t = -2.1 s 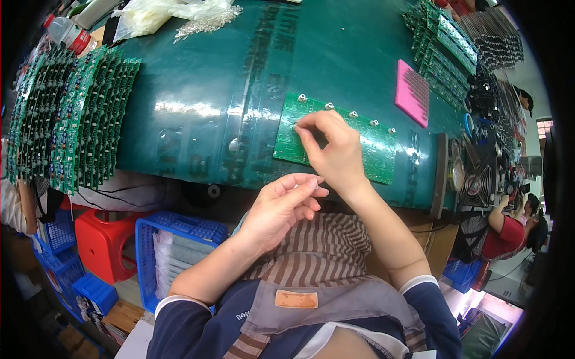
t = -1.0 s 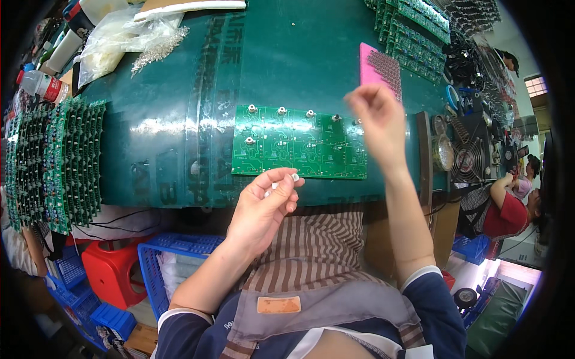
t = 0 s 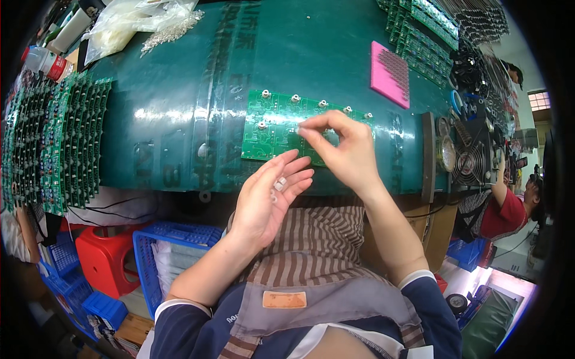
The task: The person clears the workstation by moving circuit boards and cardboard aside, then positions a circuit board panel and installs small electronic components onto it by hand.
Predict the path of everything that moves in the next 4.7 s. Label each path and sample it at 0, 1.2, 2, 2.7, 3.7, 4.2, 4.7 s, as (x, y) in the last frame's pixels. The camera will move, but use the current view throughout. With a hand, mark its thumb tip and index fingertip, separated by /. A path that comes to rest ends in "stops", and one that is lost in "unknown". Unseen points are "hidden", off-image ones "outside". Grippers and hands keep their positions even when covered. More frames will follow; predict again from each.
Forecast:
handful of white plastic spacers: (279, 185) (286, 194) (287, 182) hidden hidden (285, 197) hidden
small metal component: hidden hidden hidden (329, 158) (325, 171) (327, 129) (323, 130)
left hand: (283, 160)/(295, 152) (289, 168)/(302, 163) (307, 174)/(313, 165) (316, 162)/(320, 153) (315, 170)/(325, 162) (283, 165)/(297, 173) (288, 167)/(302, 163)
right hand: (309, 133)/(308, 128) (303, 132)/(302, 126) (397, 73)/(398, 70) (335, 162)/(337, 154) (334, 171)/(334, 166) (332, 131)/(333, 126) (329, 131)/(330, 128)

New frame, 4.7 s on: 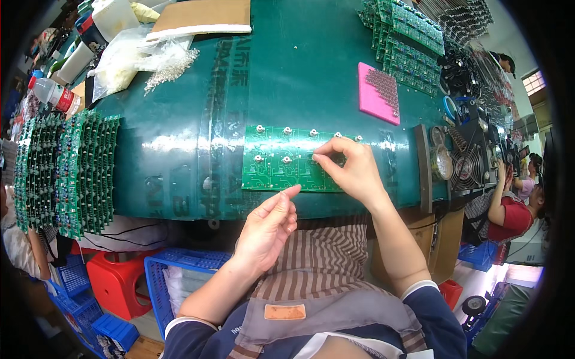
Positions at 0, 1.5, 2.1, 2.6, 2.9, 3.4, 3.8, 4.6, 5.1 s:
handful of white plastic spacers: hidden (301, 203) (312, 192) hidden hidden hidden hidden (320, 204) (324, 195)
small metal component: hidden hidden (355, 126) (329, 189) (335, 170) (339, 160) stops
left hand: (284, 194)/(298, 189) (296, 202)/(302, 194) (307, 194)/(311, 186) (317, 196)/(320, 185) (314, 200)/(318, 188) (307, 196)/(316, 192) (309, 197)/(315, 192) (316, 203)/(319, 195) (321, 197)/(324, 189)
right hand: (321, 157)/(322, 154) (367, 112)/(372, 109) (361, 127)/(362, 126) (332, 195)/(332, 190) (342, 176)/(343, 170) (345, 160)/(347, 158) (344, 161)/(348, 158) (395, 116)/(399, 114) (394, 121)/(396, 118)

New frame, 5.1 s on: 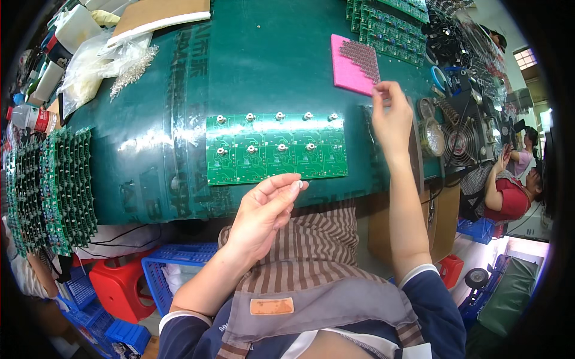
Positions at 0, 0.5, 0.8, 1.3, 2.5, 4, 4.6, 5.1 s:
green circuit board panel: (277, 148) (277, 148) (277, 148) (277, 148) (277, 146) (261, 36) stops
handful of white plastic spacers: (298, 184) (303, 184) (292, 191) (272, 204) hidden hidden (233, 118) (267, 135)
small metal component: (221, 151) (221, 151) (221, 151) (221, 151) (218, 151) (212, 35) stops
small metal component: (251, 149) (251, 149) (251, 149) (251, 149) (247, 149) (236, 34) stops
small metal component: (281, 147) (281, 147) (281, 147) (281, 147) (277, 147) (260, 33) stops
small metal component: (310, 146) (310, 146) (310, 146) (310, 146) (306, 146) (283, 34) stops
small metal component: (376, 91) (312, 181) (308, 188) (340, 142) (332, 146) (307, 37) stops
left hand: (294, 186)/(298, 177) (299, 189)/(301, 177) (300, 193)/(299, 179) (303, 199)/(301, 197) (277, 183)/(283, 168) (264, 54)/(258, 47) (235, 95)/(242, 94) (283, 155)/(290, 155)
right hand: (376, 96)/(378, 92) (321, 187)/(322, 180) (316, 194)/(317, 187) (351, 143)/(350, 137) (381, 79)/(382, 69) (282, 200)/(277, 180) (283, 175)/(287, 145) (346, 55)/(349, 52)

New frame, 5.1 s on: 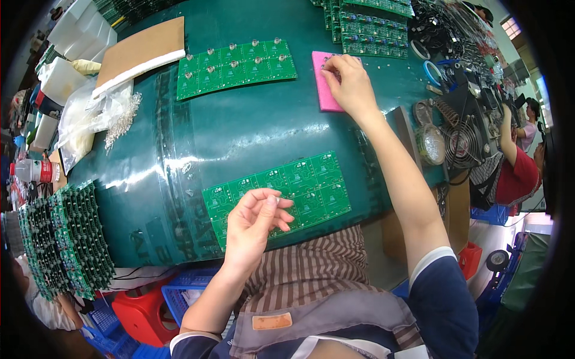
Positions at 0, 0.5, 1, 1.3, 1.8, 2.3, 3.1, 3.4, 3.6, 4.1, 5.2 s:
clear plastic bag of white parts: (88, 118) (88, 118) (88, 118) (88, 118) (89, 119) (94, 116) (94, 105) (97, 107) (90, 113) (88, 111) (92, 127)
handful of white plastic spacers: (253, 181) (290, 196) hidden hidden hidden hidden hidden hidden hidden hidden hidden
small metal component: (323, 68) (302, 196) (299, 202) (324, 179) (340, 157) (331, 153) (327, 156) (326, 156) hidden hidden (324, 158)
left hand: (272, 197)/(280, 194) (279, 195)/(292, 188) (292, 201)/(296, 188) (153, 106)/(159, 112) (121, 89)/(109, 93) (117, 105)/(113, 102) (106, 96)/(109, 92) (101, 97)/(105, 89) (100, 93)/(98, 95) (72, 89)/(81, 93) (250, 174)/(266, 175)
right hand: (328, 71)/(331, 68) (309, 197)/(306, 188) (311, 206)/(308, 198) (330, 181)/(329, 172) (348, 161)/(347, 154) (340, 153)/(339, 147) (336, 156)/(337, 152) (337, 158)/(337, 154) (326, 154)/(326, 146) (215, 162)/(217, 155) (323, 100)/(324, 97)

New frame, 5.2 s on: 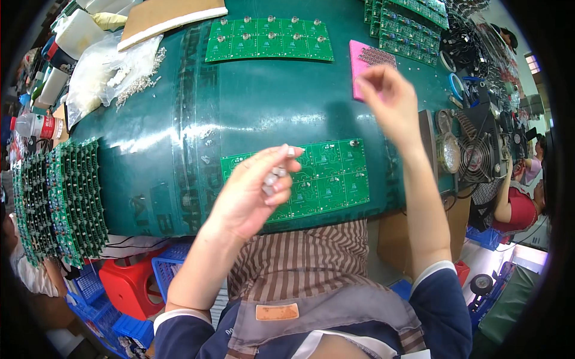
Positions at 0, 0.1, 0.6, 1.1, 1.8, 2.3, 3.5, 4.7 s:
handful of white plastic spacers: (273, 180) (284, 183) (299, 196) (303, 200) (305, 201) hidden hidden (308, 213)
small metal component: (358, 80) (335, 136) (327, 170) (329, 173) (332, 173) (329, 174) (329, 141) (327, 144)
left hand: (279, 146)/(295, 150) (289, 151)/(304, 156) (305, 158)/(314, 166) (308, 164)/(318, 173) (307, 168)/(321, 172) (318, 183)/(329, 185) (310, 194)/(323, 183) (306, 193)/(321, 194)
right hand: (360, 86)/(362, 84) (341, 136)/(343, 130) (330, 176)/(335, 171) (334, 178)/(340, 176) (338, 180)/(343, 176) (338, 180)/(340, 175) (337, 142)/(338, 138) (353, 121)/(356, 114)

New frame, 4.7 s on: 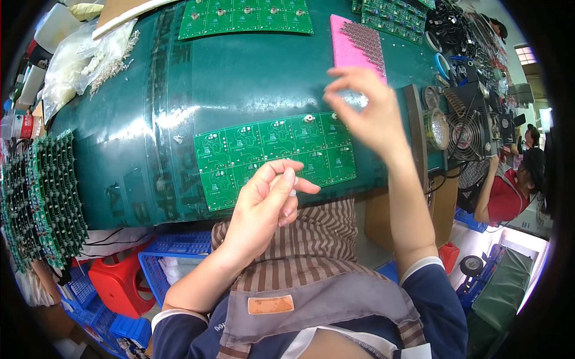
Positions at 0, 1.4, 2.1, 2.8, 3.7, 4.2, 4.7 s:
handful of white plastic spacers: (292, 192) (248, 178) (255, 193) (253, 195) (256, 193) (255, 179) (257, 172)
small metal component: hidden (275, 150) (276, 121) (275, 124) (282, 121) stops
left hand: (289, 169)/(306, 170) (266, 164)/(271, 152) (246, 163)/(267, 155) (246, 166)/(269, 156) (252, 166)/(270, 159) (240, 160)/(251, 152) (258, 156)/(275, 148)
right hand: (336, 93)/(340, 85) (292, 147)/(292, 141) (291, 118)/(293, 112) (290, 123)/(294, 118) (322, 126)/(323, 117) (372, 57)/(376, 57) (380, 56)/(383, 55)

